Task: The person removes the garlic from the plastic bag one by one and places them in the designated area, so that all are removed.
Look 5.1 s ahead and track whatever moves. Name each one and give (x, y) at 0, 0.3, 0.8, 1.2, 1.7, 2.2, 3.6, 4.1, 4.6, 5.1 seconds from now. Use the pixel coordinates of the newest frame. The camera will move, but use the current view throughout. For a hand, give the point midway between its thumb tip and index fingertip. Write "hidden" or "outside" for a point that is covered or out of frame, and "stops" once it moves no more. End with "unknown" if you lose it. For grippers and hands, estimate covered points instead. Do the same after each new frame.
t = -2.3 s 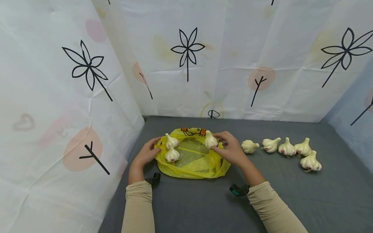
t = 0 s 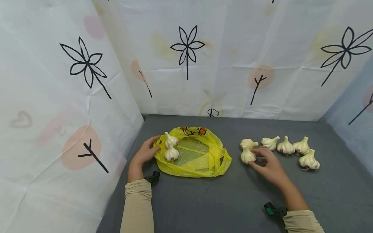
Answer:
white garlic bulb: (171, 153) (171, 153) (171, 153) (171, 153) (171, 153) (171, 153) (172, 153) (177, 150) (192, 148) (211, 150)
right hand: (249, 158) (250, 158) (253, 155) (238, 151) (201, 151) (178, 148) (169, 150) (175, 146) (191, 146) (211, 149)

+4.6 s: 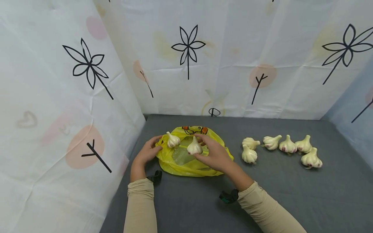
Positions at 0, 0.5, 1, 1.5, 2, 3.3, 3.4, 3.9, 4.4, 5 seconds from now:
white garlic bulb: (194, 148) (213, 149) (242, 146) (275, 143) (287, 152) (284, 157) stops
right hand: (193, 146) (213, 148) (245, 145) (277, 143) (290, 150) (293, 148) (292, 145) (254, 130) (203, 134) (173, 140)

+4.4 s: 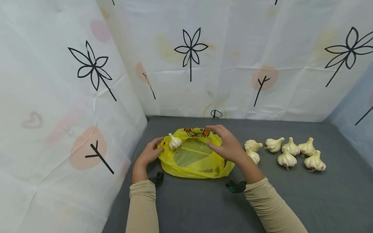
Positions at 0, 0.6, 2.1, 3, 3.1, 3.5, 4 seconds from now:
white garlic bulb: (175, 142) (175, 142) (191, 144) (197, 154) (198, 154) (210, 151) (254, 144)
right hand: (206, 136) (175, 141) (188, 144) (193, 153) (194, 153) (209, 150) (256, 146)

